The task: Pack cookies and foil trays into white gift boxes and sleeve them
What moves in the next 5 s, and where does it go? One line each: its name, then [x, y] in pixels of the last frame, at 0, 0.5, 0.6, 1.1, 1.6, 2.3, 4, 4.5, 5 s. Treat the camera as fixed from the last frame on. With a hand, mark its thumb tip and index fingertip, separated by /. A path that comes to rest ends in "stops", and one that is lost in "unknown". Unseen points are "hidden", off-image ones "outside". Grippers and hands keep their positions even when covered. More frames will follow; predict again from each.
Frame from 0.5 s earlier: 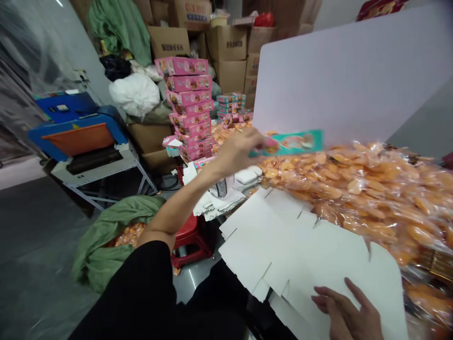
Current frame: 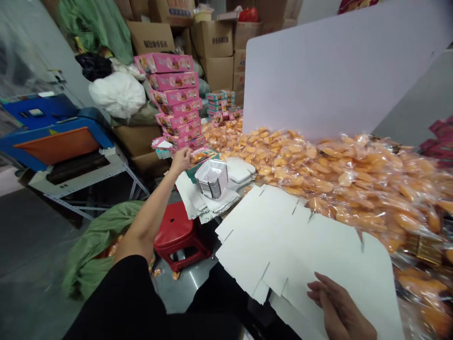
white and teal folding carton: [301, 255] [301, 255] [301, 255] [291, 252] [295, 253] [290, 249] [300, 246] [324, 262] [337, 259]
left hand: [191, 151]/[193, 155] [196, 155]/[195, 147] [208, 173]/[211, 169] [244, 215]/[237, 214] [243, 213]/[237, 214] [242, 219]/[235, 213] unknown
right hand: [322, 289]/[318, 280] [364, 303]/[355, 284] [386, 311]/[393, 300] [379, 313]/[391, 306] [349, 302]/[366, 292] [383, 315]/[380, 305] [300, 250]/[308, 231] [330, 312]/[339, 276] unknown

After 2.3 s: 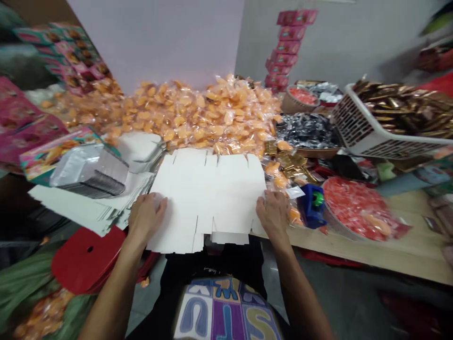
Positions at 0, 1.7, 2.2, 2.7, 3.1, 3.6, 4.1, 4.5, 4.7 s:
white and teal folding carton: [209, 196] [210, 191] [222, 193] [226, 186] [226, 175] [229, 173] [232, 171] [246, 167] [246, 162]
right hand: [264, 198]/[263, 192] [213, 193]/[218, 174] [238, 221]/[238, 194] unknown

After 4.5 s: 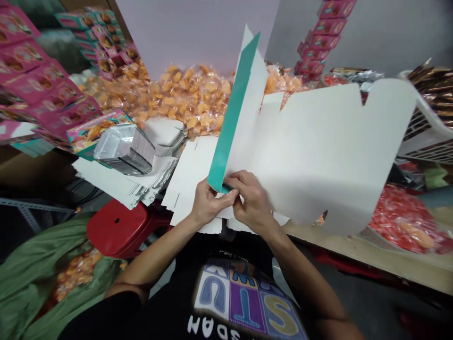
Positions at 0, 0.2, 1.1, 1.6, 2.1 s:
white and teal folding carton: [283, 151] [283, 145] [330, 103] [244, 154] [240, 152]
left hand: [242, 193]/[226, 195] [239, 191]/[222, 196] [222, 166]/[218, 143] [227, 157]/[221, 151] [221, 164]/[227, 147]
right hand: [234, 192]/[217, 184] [236, 191]/[218, 179] [303, 162]/[284, 156] [267, 162]/[276, 177] [260, 162]/[266, 177]

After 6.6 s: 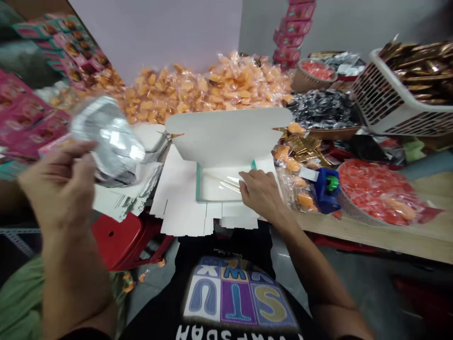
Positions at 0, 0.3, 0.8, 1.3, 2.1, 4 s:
white and teal folding carton: [226, 170] [228, 159] [232, 150] stops
silver foil tray: hidden [211, 180] [216, 172] [224, 165] [223, 163] [223, 169]
clear packet of wooden sticks: [224, 181] [245, 181] stops
right hand: [244, 183]/[239, 180] [241, 204]/[241, 206] [243, 201]/[234, 199] [304, 176]/[301, 167] unknown

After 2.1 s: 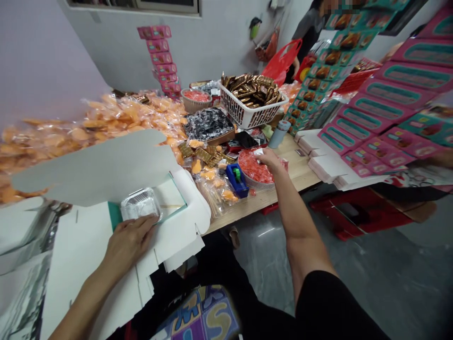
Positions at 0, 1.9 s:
left hand: [150, 226]/[157, 218] [144, 235]/[160, 221]

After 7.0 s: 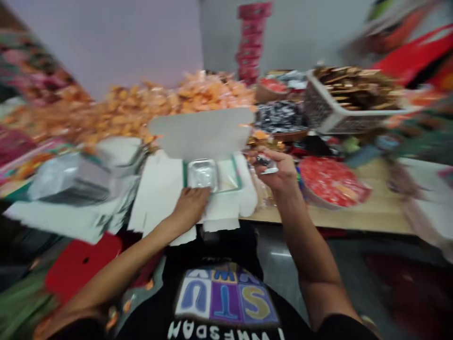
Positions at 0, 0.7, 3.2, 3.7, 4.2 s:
bunch of small red, black and white sachets: [265, 163] [197, 179] hidden hidden hidden
wrapped orange cookie: hidden hidden hidden [231, 118] [268, 122]
left hand: [200, 202]/[209, 191] [188, 195]/[200, 187] unknown
right hand: [257, 145]/[247, 156] [216, 178]/[208, 177] [212, 186]/[198, 187] [235, 122]/[230, 114] [260, 126]/[264, 128]

